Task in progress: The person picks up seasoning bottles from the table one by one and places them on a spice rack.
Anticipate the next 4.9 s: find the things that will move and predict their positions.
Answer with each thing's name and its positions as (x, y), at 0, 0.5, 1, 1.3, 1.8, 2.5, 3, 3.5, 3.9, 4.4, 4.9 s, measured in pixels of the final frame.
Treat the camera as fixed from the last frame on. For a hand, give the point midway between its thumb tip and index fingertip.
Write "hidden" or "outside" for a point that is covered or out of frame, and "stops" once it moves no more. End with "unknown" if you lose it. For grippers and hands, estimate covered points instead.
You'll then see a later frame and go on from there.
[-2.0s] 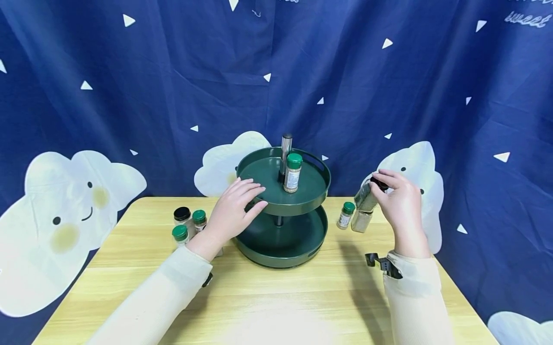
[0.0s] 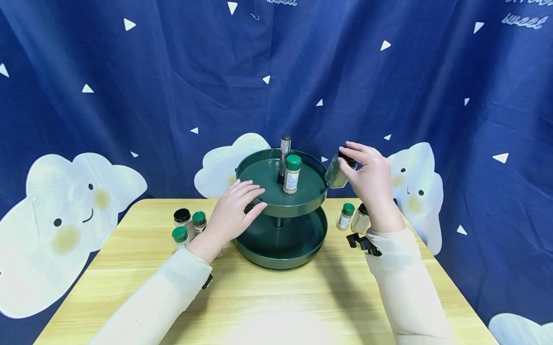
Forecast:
black-lidded jar of green herbs: (339, 172) (328, 168) (319, 167) (312, 169) (309, 171) stops
right hand: (340, 151) (328, 149) (317, 148) (311, 151) (305, 153) (301, 155) (300, 154) (299, 153) (299, 153) (303, 154) (310, 155)

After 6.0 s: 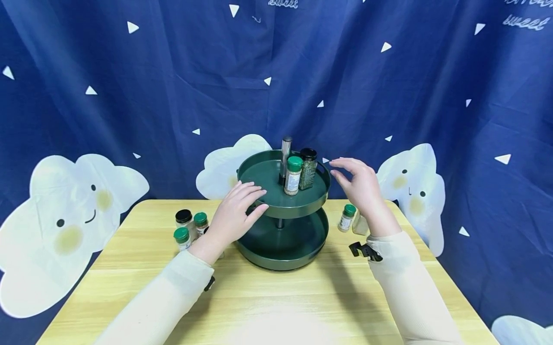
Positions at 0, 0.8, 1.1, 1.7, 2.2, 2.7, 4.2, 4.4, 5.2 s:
right hand: (330, 167) (344, 176) (346, 179) (352, 187) (357, 192) (359, 198) (362, 207) stops

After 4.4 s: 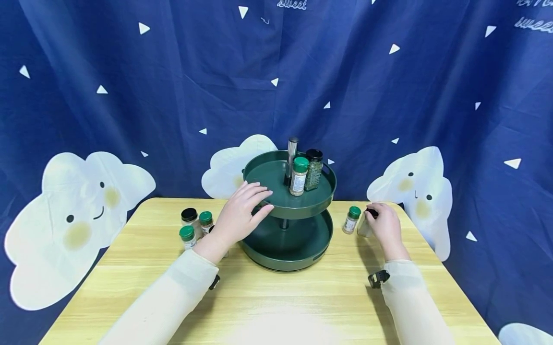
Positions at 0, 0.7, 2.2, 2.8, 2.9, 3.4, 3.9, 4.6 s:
black-lidded jar of beige powder: (366, 223) (366, 223) (367, 225) (368, 228) (369, 228) (370, 225) (370, 219) (370, 209)
right hand: (367, 210) (367, 211) (369, 214) (371, 214) (371, 213) (373, 209) (373, 203) (373, 193)

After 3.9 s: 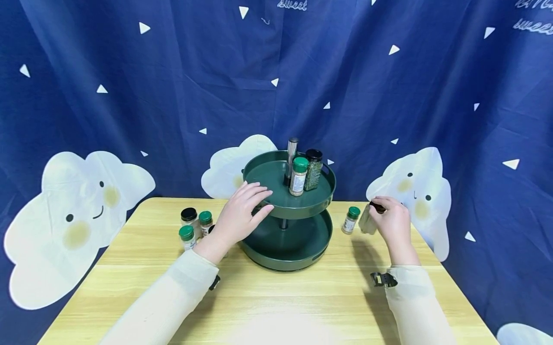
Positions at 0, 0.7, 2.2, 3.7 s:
black-lidded jar of beige powder: (370, 219) (369, 209) (363, 191) (337, 176)
right hand: (373, 203) (372, 193) (366, 172) (338, 156)

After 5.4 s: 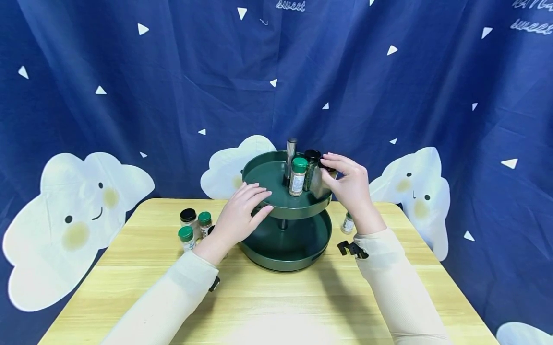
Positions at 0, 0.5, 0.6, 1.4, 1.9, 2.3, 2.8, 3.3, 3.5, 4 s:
right hand: (321, 164) (320, 166) (320, 166) (320, 166) (324, 167) (330, 169) (338, 174) (344, 181) (345, 184) (348, 190)

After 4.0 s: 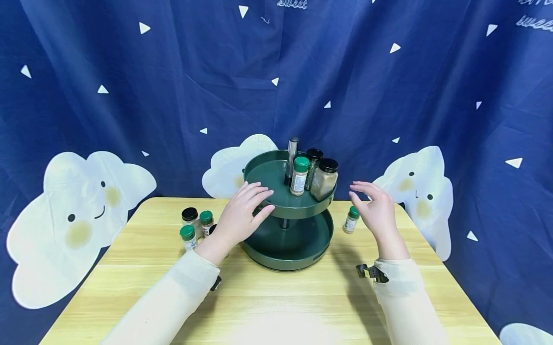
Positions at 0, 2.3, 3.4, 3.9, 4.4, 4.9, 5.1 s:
right hand: (350, 190) (353, 205) (351, 209) stops

